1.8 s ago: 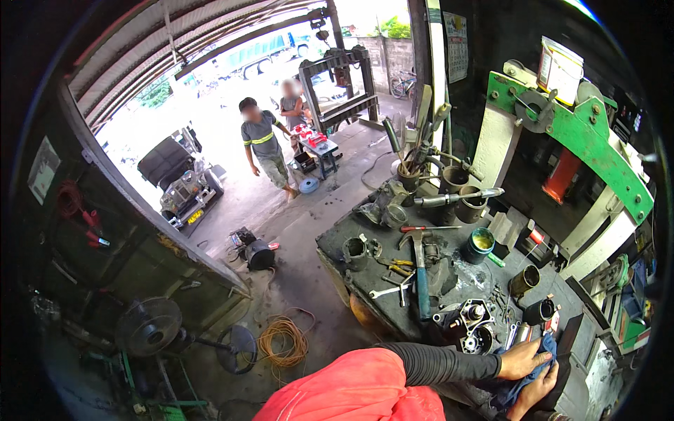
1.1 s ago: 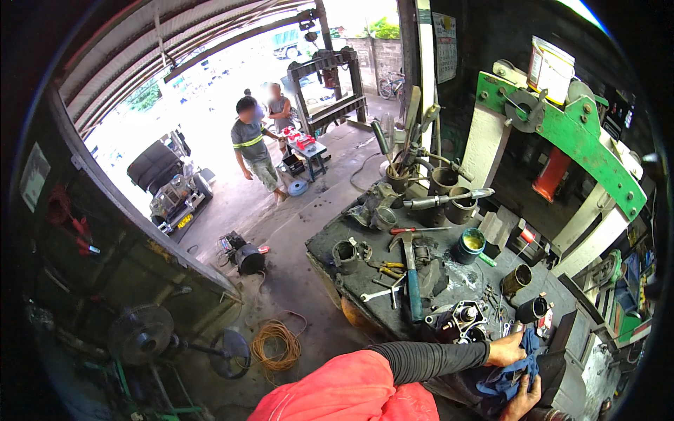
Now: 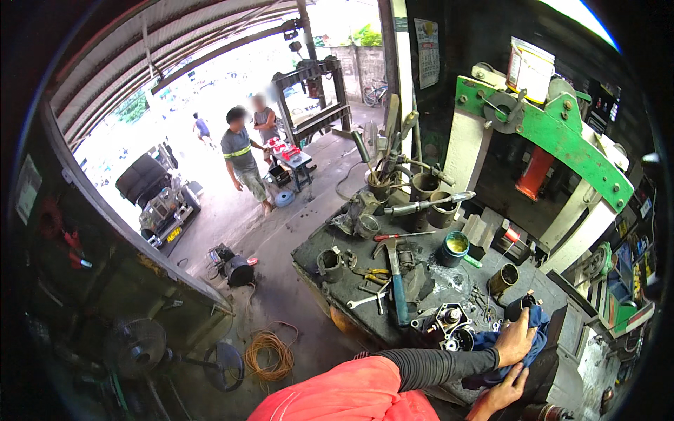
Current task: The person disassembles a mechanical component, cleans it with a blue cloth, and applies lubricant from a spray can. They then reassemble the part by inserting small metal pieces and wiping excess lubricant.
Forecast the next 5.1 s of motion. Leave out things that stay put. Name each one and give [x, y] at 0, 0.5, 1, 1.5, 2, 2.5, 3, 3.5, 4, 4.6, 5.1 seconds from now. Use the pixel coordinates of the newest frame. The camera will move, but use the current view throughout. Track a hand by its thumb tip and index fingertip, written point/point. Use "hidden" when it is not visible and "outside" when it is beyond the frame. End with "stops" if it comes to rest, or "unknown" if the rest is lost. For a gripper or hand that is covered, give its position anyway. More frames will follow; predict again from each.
blue cloth: [521, 339] [522, 347] [522, 350] [523, 350] [520, 345] [513, 352] [508, 348] [506, 341] [505, 346] stops
metal end cover plate: hidden hidden hidden hidden hidden [525, 343] [526, 350] [529, 364] [532, 361] [548, 372] [450, 316]
left hand: [533, 330]/[526, 306] [539, 335]/[536, 307] [538, 344]/[536, 314] [537, 343]/[534, 315] [534, 340]/[533, 331] [524, 345]/[529, 334] [519, 347]/[528, 333] [516, 312]/[523, 319] [509, 372]/[529, 357] [509, 368]/[530, 347] [417, 336]/[427, 320]
right hand: [522, 366]/[527, 363] [540, 359]/[535, 360] [544, 357]/[537, 358] [542, 371]/[541, 361] [535, 352]/[539, 344] [533, 348]/[532, 348] [516, 366]/[529, 356] [531, 363]/[535, 357] [526, 367]/[537, 359] [546, 376]/[556, 367] [447, 326]/[459, 311]

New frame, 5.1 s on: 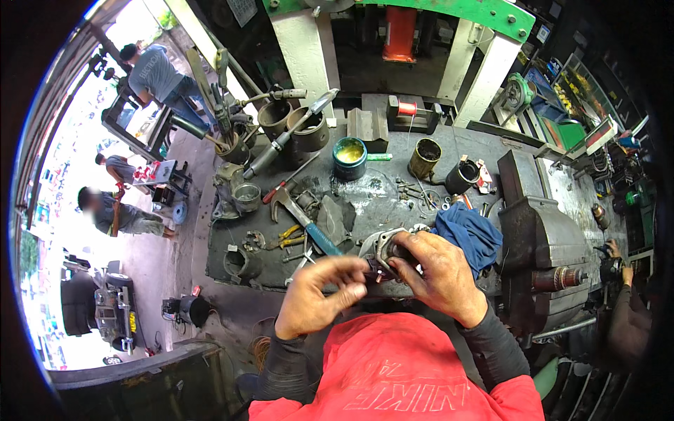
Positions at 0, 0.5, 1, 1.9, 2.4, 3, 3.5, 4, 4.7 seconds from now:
blue cloth: [469, 234] [469, 234] [469, 234] [478, 231] [488, 234] stops
metal end cover plate: [392, 250] [397, 253] [390, 258] [385, 264] [386, 265] [393, 259] [392, 258] [391, 260] [387, 263]
starter motor housing: [379, 259] [394, 260] [393, 264] [403, 261] [401, 262] [396, 259] [397, 258] [396, 259] [405, 260]
left hand: [370, 297]/[369, 268] [394, 282]/[393, 229] [392, 284]/[395, 235] [387, 290]/[400, 244] [390, 292]/[405, 243] [395, 287]/[408, 237] [398, 282]/[408, 236] [394, 288]/[407, 238] [389, 289]/[403, 241]
right hand: [396, 264]/[398, 239] [404, 287]/[414, 231] [400, 293]/[410, 233] [485, 235]/[484, 215] [425, 225]/[421, 220] [426, 258]/[423, 240] [420, 254]/[427, 245] [425, 261]/[425, 245] [432, 221]/[435, 218]

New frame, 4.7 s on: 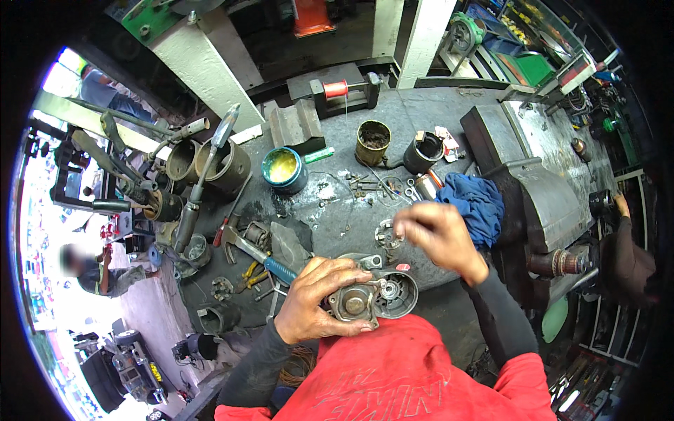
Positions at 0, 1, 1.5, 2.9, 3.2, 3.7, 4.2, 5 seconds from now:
metal end cover plate: [354, 303] [355, 303] [357, 297] [360, 298] [360, 298] [367, 297] [374, 299] [369, 306]
small metal screw: hidden [414, 289] [372, 324] [379, 323] [377, 322] [383, 320] [386, 324] [383, 328]
left hand: [365, 327]/[366, 275] [363, 334]/[366, 275] [363, 329]/[371, 267] [357, 333]/[373, 269] [357, 334]/[373, 269] [361, 331]/[377, 267] [366, 331]/[381, 270] [366, 331]/[379, 276]
right hand: [396, 232]/[399, 225] [421, 293]/[416, 281] [384, 333]/[380, 321] [383, 333]/[380, 318] [383, 332]/[384, 325] [395, 335]/[389, 322] [444, 255]/[450, 237] [416, 198]/[420, 192]

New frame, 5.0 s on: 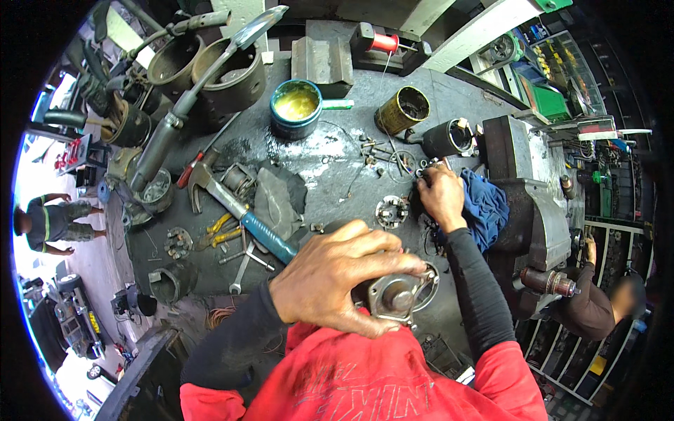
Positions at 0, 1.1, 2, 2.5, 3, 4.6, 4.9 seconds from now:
metal end cover plate: [397, 298] [391, 303] [391, 300] [402, 291] [407, 287] hidden hidden
starter motor housing: [400, 287] [400, 275] [399, 281] [399, 287] [398, 285] [387, 282] [388, 276]
small metal screw: hidden hidden [420, 168] [460, 216] [481, 263] hidden hidden
left hand: [386, 326]/[417, 265] [383, 328]/[416, 273] [384, 326]/[414, 268] [389, 319]/[419, 262] [394, 316]/[422, 259] [389, 312]/[413, 255] [384, 304]/[407, 254]
right hand: [422, 181]/[426, 177] [403, 166]/[405, 160] [428, 164]/[424, 165] [467, 218]/[461, 202] [493, 271]/[486, 250] [399, 300]/[387, 287] [396, 296]/[389, 286]

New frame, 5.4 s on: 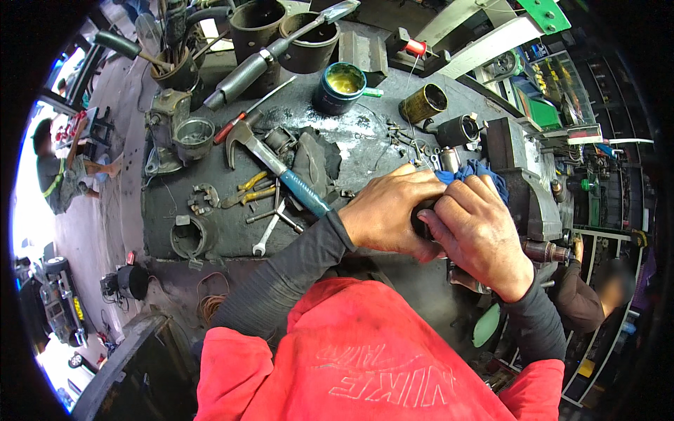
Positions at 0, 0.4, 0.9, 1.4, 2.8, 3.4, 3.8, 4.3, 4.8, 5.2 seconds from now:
metal end cover plate: hidden hidden hidden [440, 226] [426, 236] [420, 232] [419, 225] [433, 225] stops
starter motor housing: [423, 220] [426, 220] [424, 219] [434, 226] [437, 230] stops
small metal screw: hidden hidden hidden hidden [451, 222] [445, 220] [444, 212] [461, 213] stops
small metal screw: hidden hidden hidden hidden [441, 263] [435, 261] [430, 256] [446, 256] [443, 256] [479, 254]
small metal screw: hidden hidden hidden hidden hidden [461, 164] [483, 221] hidden hidden hidden
left hand: [424, 248]/[439, 204] [425, 253]/[440, 202] [422, 251]/[445, 200] [425, 252]/[448, 200] [418, 263]/[442, 209] [411, 259]/[439, 209] [411, 259]/[435, 205] [423, 256]/[445, 203] stops
right hand: [430, 222]/[444, 218] [437, 226]/[443, 214] [436, 228]/[438, 215] [453, 227]/[460, 207] [387, 130]/[391, 128] [456, 173]/[464, 149] [481, 232]/[486, 217] [499, 233]/[488, 223] [445, 263]/[454, 251] [472, 258]/[478, 244]

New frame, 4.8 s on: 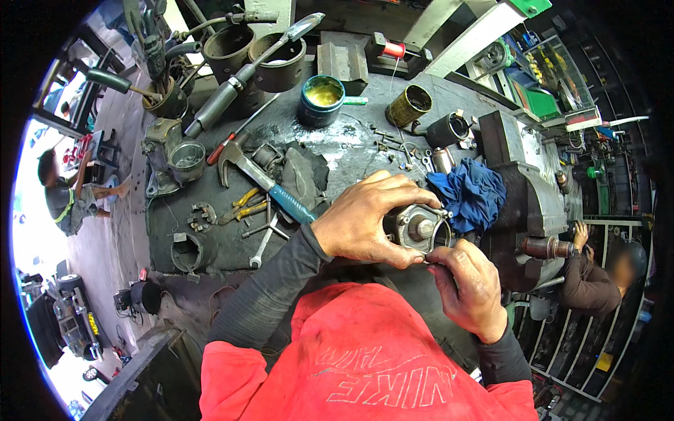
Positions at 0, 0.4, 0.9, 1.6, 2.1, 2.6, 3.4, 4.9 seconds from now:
blue cloth: [470, 194] [470, 194] [470, 194] [470, 194] [470, 194] [470, 194] [470, 194] [567, 156]
metal end cover plate: [420, 229] [420, 229] [409, 233] [409, 230] [416, 229] [417, 227] [415, 227] [378, 229]
starter motor housing: [420, 232] [422, 232] [423, 234] [418, 233] [418, 230] [418, 230] [417, 230] [405, 232]
small metal screw: [448, 214] [447, 213] [436, 221] [437, 216] [445, 214] [446, 212] [445, 213] [400, 212]
small metal screw: [427, 261] [463, 257] [405, 170] hidden hidden hidden hidden hidden
small metal screw: hidden hidden hidden [440, 255] [426, 259] [424, 256] [427, 258] [390, 258]
left hand: [410, 261]/[433, 204] [409, 261]/[431, 205] [402, 264]/[424, 206] [401, 263]/[424, 205] [409, 261]/[429, 203] [409, 260]/[433, 203] [409, 260]/[431, 202] [384, 263]/[388, 203]
right hand: [430, 268]/[437, 255] [456, 262]/[462, 246] [406, 173]/[407, 166] [447, 269]/[447, 256] [436, 269]/[437, 259] [426, 269]/[438, 256] [432, 272]/[439, 257] [572, 150]/[581, 147]

